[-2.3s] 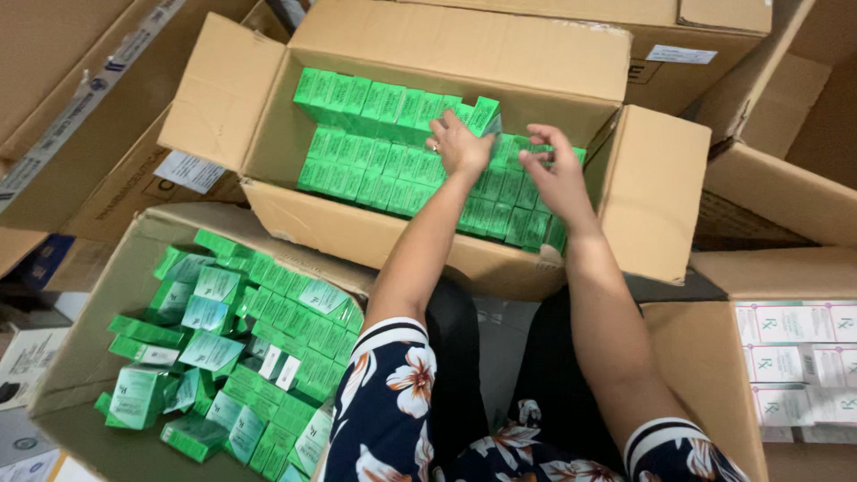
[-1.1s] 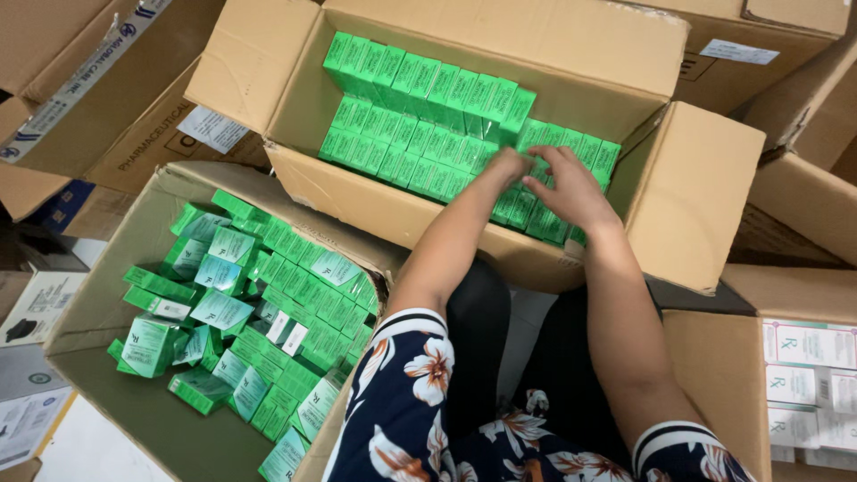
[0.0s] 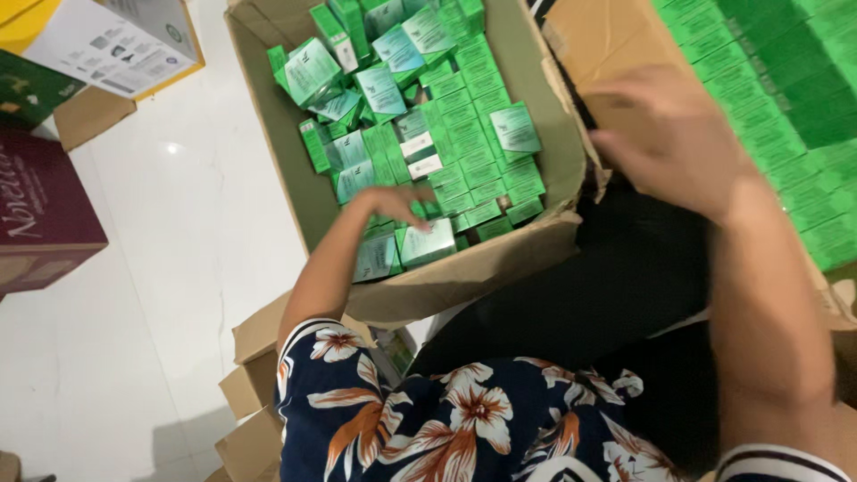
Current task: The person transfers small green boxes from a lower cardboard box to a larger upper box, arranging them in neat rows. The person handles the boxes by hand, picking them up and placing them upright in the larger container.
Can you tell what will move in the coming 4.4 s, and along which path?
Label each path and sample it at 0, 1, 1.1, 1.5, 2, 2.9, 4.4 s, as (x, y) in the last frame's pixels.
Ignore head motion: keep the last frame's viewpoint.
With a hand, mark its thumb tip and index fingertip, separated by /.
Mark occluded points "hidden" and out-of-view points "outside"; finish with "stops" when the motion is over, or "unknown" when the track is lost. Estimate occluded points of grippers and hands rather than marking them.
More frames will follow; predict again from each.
small green medicine box: (428, 242) (429, 242) (430, 239) (435, 219) (656, 137) outside outside
left hand: (426, 230)/(430, 201) (429, 252)/(430, 216) (432, 249)/(435, 216) (426, 217)/(430, 215) (609, 163)/(662, 54) outside outside
right hand: (596, 138)/(597, 91) (524, 186)/(521, 163) (526, 186)/(522, 161) (532, 184)/(526, 154) (655, 170)/(708, 52) outside outside

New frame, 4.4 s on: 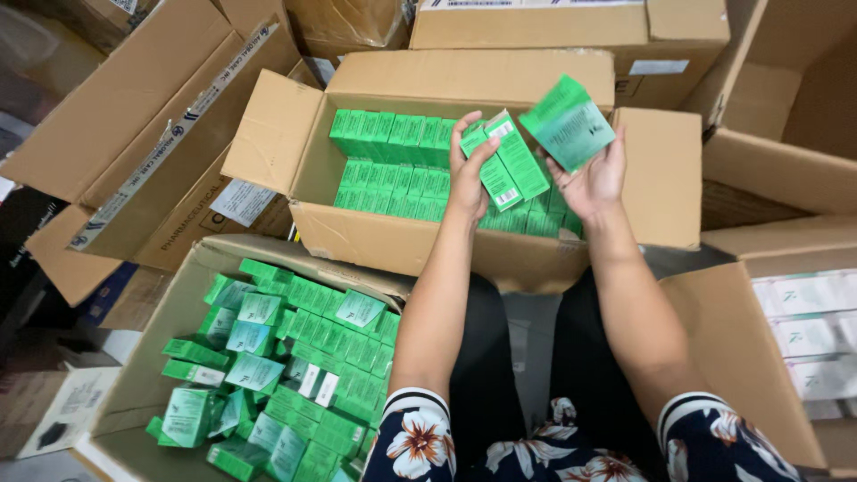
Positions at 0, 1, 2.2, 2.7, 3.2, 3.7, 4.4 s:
small green medicine box: (569, 123) (568, 118) (488, 102) (479, 103) (520, 116) (543, 123) (545, 122)
small green medicine box: (517, 155) (538, 189) (541, 142) (551, 123) (569, 149) (599, 162) (573, 147)
small green medicine box: (490, 167) (501, 191) (505, 164) (500, 170) (514, 181) (517, 188) (531, 202)
left hand: (495, 141)/(478, 114) (516, 172)/(527, 116) (515, 140)/(474, 97) (511, 144)/(473, 99) (531, 156)/(513, 108) (539, 168)/(525, 111) (561, 200)/(550, 150)
right hand: (627, 121)/(565, 113) (600, 124)/(570, 114) (552, 170)/(559, 132) (583, 151)/(596, 91) (600, 134)/(601, 116) (632, 132)/(626, 120) (569, 140)/(588, 101)

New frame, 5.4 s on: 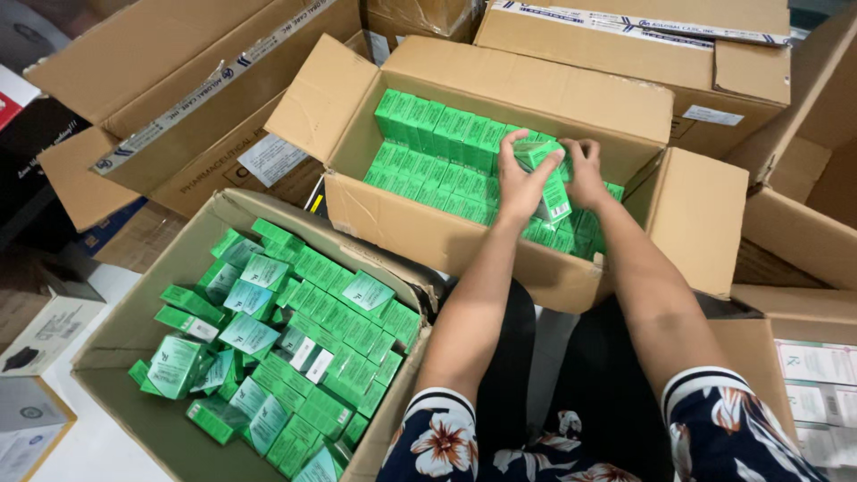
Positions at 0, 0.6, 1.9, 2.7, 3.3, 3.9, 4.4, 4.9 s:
small green medicine box: (549, 183) (540, 180) (569, 151) (581, 160) (594, 164) stops
small green medicine box: hidden hidden hidden hidden hidden (312, 470) (317, 462) (288, 450)
left hand: (559, 154)/(525, 131) (544, 147)/(512, 133) (578, 155)/(534, 109) (589, 174)/(560, 158) (603, 183)/(546, 168) (315, 346)/(296, 344) (345, 435)/(337, 427) (306, 446)/(312, 401)
right hand: (552, 181)/(564, 140) (554, 186)/(566, 140) (611, 156)/(593, 152) (661, 156)/(659, 156) (614, 156)/(613, 151) (560, 210)/(557, 211) unknown

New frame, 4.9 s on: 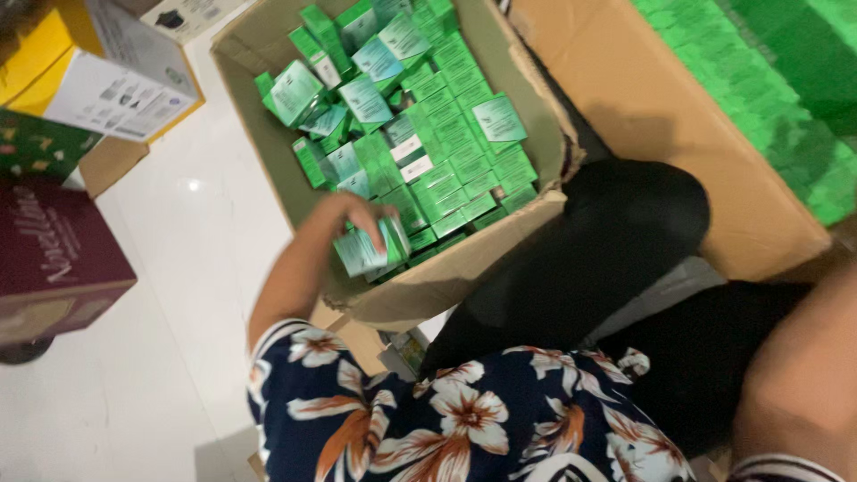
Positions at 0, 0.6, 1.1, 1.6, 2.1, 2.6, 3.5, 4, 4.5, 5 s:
small green medicine box: (364, 249) outside outside outside outside outside outside outside outside outside
small green medicine box: (392, 242) outside outside outside outside outside outside outside outside outside
left hand: (380, 254)/(395, 214) outside outside outside outside outside outside outside outside (839, 55)/outside
right hand: (841, 133)/(846, 122) outside outside outside outside outside outside outside outside outside

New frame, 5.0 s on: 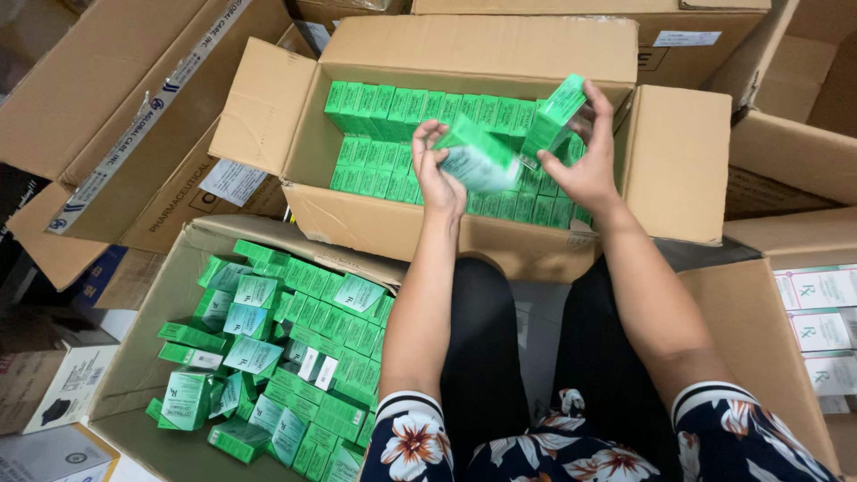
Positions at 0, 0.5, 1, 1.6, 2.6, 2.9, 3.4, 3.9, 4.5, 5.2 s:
small green medicine box: (554, 118) (545, 129) (544, 136) (541, 142) (538, 175) (545, 190) (541, 196) (559, 171) (562, 186) (556, 186)
small green medicine box: (478, 155) (482, 166) (494, 173) (490, 162) (506, 155) (517, 169) (521, 192) hidden hidden hidden
left hand: (444, 153)/(435, 123) (443, 154)/(444, 125) (455, 152)/(463, 128) (465, 138)/(469, 125) (520, 167)/(492, 124) (532, 196)/(514, 142) (553, 219)/(531, 150) (529, 183)/(497, 143) (534, 187)/(522, 163) (530, 190)/(524, 166)
right hand: (542, 153)/(586, 84) (543, 155)/(579, 84) (570, 126)/(527, 117) (567, 126)/(540, 110) (545, 166)/(540, 117) (543, 203)/(531, 144) (542, 231)/(531, 167) (585, 181)/(585, 130) (564, 212)/(571, 150) (575, 207)/(568, 153)

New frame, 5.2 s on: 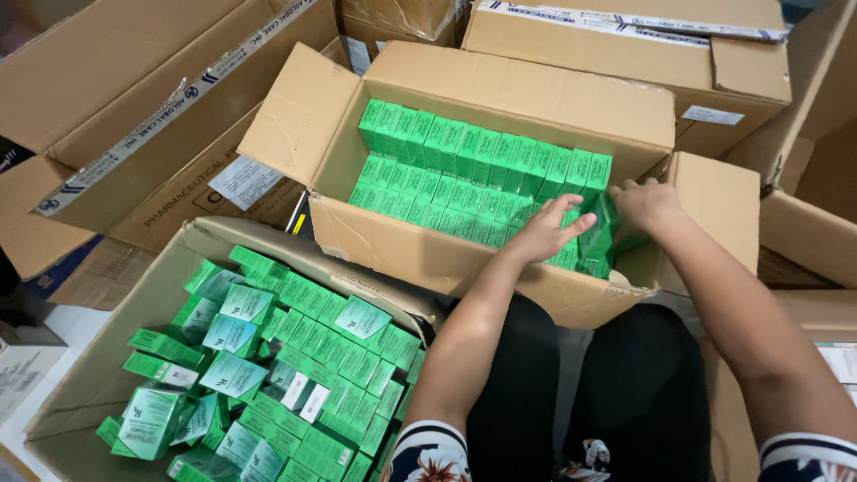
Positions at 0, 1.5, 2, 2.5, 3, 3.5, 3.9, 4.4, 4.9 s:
small green medicine box: (605, 222) hidden hidden hidden (629, 189) stops
small green medicine box: (360, 319) (360, 319) (360, 319) (360, 319) (329, 314) (396, 263) (418, 236) (409, 236) (420, 255)
left hand: (591, 220)/(578, 198) (551, 201)/(539, 181) (289, 364)/(278, 364) (380, 328)/(332, 312) (350, 324)/(290, 312) (426, 299)/(353, 250) (418, 278)/(372, 244) (413, 279)/(379, 248) (395, 290)/(387, 260)
right hand: (620, 245)/(616, 193) (576, 223)/(584, 210) (333, 336)/(320, 311) (390, 354)/(370, 337) (388, 349)/(367, 331) (408, 289)/(399, 257) (431, 270)/(423, 217) (430, 263)/(419, 223) (434, 267)/(424, 217)

